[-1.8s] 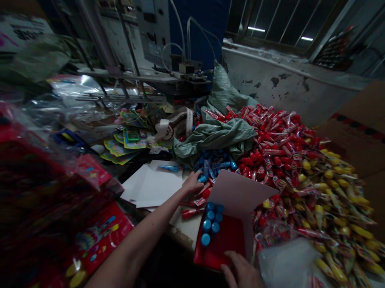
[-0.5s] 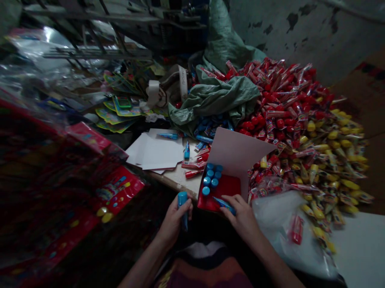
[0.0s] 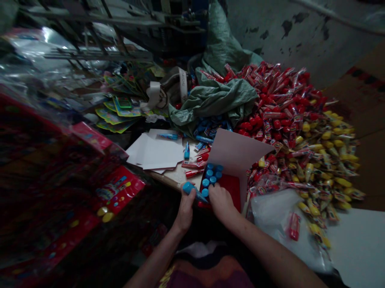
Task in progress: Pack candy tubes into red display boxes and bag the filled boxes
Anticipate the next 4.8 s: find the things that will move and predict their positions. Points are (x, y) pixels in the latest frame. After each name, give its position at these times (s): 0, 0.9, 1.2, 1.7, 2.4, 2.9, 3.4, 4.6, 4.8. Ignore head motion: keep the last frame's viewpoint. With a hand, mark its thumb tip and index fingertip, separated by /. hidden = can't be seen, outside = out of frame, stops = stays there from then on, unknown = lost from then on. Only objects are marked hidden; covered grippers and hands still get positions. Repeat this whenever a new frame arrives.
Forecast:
blue candy tube: (194, 192) (212, 211) (213, 196) (205, 191) (205, 198) stops
blue candy tube: (186, 150) (186, 150) (186, 150) (186, 150) (189, 146) (195, 194) (233, 206) (215, 194) (217, 197)
bunch of red candy tubes: (194, 170) (194, 170) (194, 170) (194, 170) (194, 170) (194, 170) (194, 170) (197, 166) (198, 163)
left hand: (194, 188)/(194, 186) (208, 209)/(213, 214) (196, 206)/(196, 199) (201, 204)/(199, 197) (193, 147)/(190, 144) (200, 200)/(191, 186) (204, 206)/(199, 197) (200, 171)/(200, 155) (203, 167)/(203, 153)
right hand: (214, 191)/(211, 191) (217, 195)/(216, 195) (215, 197)/(212, 192) (203, 200)/(202, 199) (208, 212)/(202, 197) (213, 205)/(212, 198) (237, 213)/(239, 206) (216, 203)/(215, 196) (218, 204)/(217, 197)

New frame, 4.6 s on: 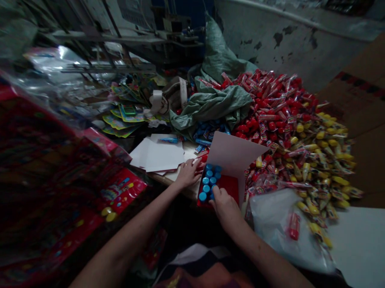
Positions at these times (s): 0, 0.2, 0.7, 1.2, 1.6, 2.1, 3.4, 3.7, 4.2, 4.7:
red candy tube: hidden hidden hidden (195, 155) (244, 172) (223, 172) hidden hidden hidden (223, 170)
bunch of red candy tubes: (196, 168) (197, 165) (196, 162) (183, 167) (195, 186) (193, 192) (211, 191) (212, 190) (221, 178) (219, 180)
left hand: (199, 173)/(199, 157) (202, 169)/(202, 155) (199, 167)/(199, 160) (189, 168)/(191, 168) (205, 182)/(204, 173) (203, 183)/(202, 181) (213, 170)/(213, 169) (212, 168)/(215, 170) (222, 166)/(219, 165) (219, 183)/(222, 174)
right hand: (214, 202)/(213, 195) (216, 203)/(215, 196) (211, 202)/(209, 197) (217, 176)/(219, 163) (241, 171)/(245, 166) (220, 174)/(219, 168) (230, 173)/(230, 169) (228, 172)/(228, 167) (232, 176)/(228, 173) (232, 182)/(232, 178)

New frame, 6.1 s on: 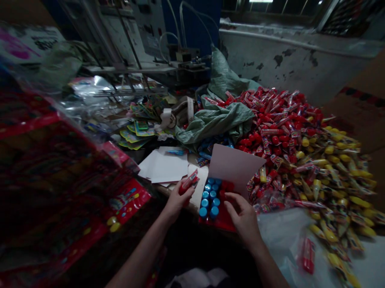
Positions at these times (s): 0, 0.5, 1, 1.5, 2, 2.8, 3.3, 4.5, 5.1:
bunch of red candy tubes: (188, 182) (221, 243) (222, 263) (219, 255) (223, 226) (202, 237) (207, 232) (226, 194) (226, 194)
left hand: (196, 187)/(194, 181) (219, 247)/(232, 246) (228, 261)/(236, 249) (225, 248)/(232, 238) (226, 214)/(231, 216) (211, 223)/(214, 224) (211, 219)/(221, 223) (200, 172)/(200, 164) (209, 176)/(205, 171)
right hand: (227, 202)/(225, 195) (233, 229)/(216, 224) (238, 201)/(235, 198) (226, 195)/(225, 196) (239, 217)/(235, 208) (230, 203)/(222, 195) (230, 201)/(222, 198) (239, 208)/(240, 202) (228, 203)/(226, 193)

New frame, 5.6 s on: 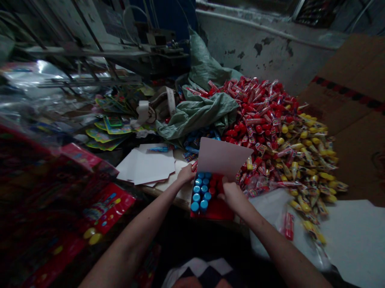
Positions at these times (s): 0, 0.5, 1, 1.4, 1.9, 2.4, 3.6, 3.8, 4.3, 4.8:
red candy tube: (194, 166) (190, 175) (233, 200) (217, 201) (215, 199) (215, 203) hidden hidden hidden (212, 194)
red candy tube: (192, 169) (180, 179) (188, 196) (191, 203) (202, 201) (200, 210) (211, 204) stops
red candy tube: hidden hidden hidden hidden hidden hidden hidden hidden (240, 173) (247, 198)
left hand: (200, 172)/(195, 170) (191, 187)/(189, 185) (200, 201)/(196, 194) (194, 203)/(192, 201) (200, 202)/(202, 197) (204, 215)/(197, 199) (208, 206)/(213, 198) (210, 206)/(214, 196) (212, 205)/(218, 196) (201, 162)/(198, 157)
right hand: (222, 196)/(222, 184) (218, 197)/(220, 189) (238, 207)/(235, 196) (217, 207)/(215, 202) (217, 199)/(214, 199) (215, 209)/(212, 197) (211, 213)/(210, 204) (212, 213)/(212, 199) (237, 181)/(238, 176) (245, 189)/(244, 179)

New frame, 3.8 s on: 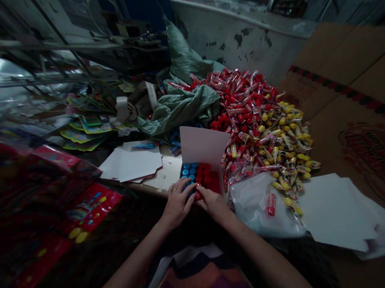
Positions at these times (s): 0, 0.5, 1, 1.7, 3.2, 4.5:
red display box with white lid: (202, 166) (200, 167) (200, 167) (185, 166) stops
red candy tube: (198, 192) (191, 191) (184, 190) stops
red candy tube: hidden (225, 162) (229, 183) (197, 185) (193, 182) hidden
red candy tube: hidden hidden hidden hidden (223, 169) (218, 187)
left hand: (194, 194)/(198, 184) (198, 193)/(203, 184) (184, 153)/(182, 149) (171, 152)/(175, 155) (186, 176)/(184, 168) (207, 185)/(205, 188)
right hand: (198, 200)/(197, 188) (222, 170)/(224, 165) (227, 174)/(227, 166) (199, 190)/(198, 186) (225, 175)/(227, 164) (224, 187)/(220, 181)

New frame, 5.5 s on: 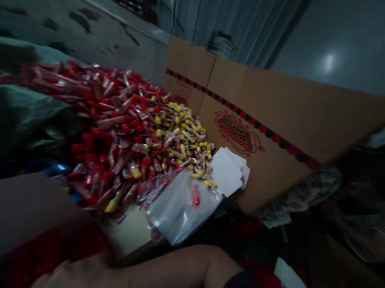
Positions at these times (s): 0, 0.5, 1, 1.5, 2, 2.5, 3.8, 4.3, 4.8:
yellow candy tube: (117, 201) (117, 201) (117, 201) (121, 212) (111, 204) (71, 231) hidden (50, 249) (51, 249)
yellow candy tube: (134, 170) (134, 170) (134, 170) (134, 170) (134, 170) (134, 170) (135, 177) (86, 231) hidden

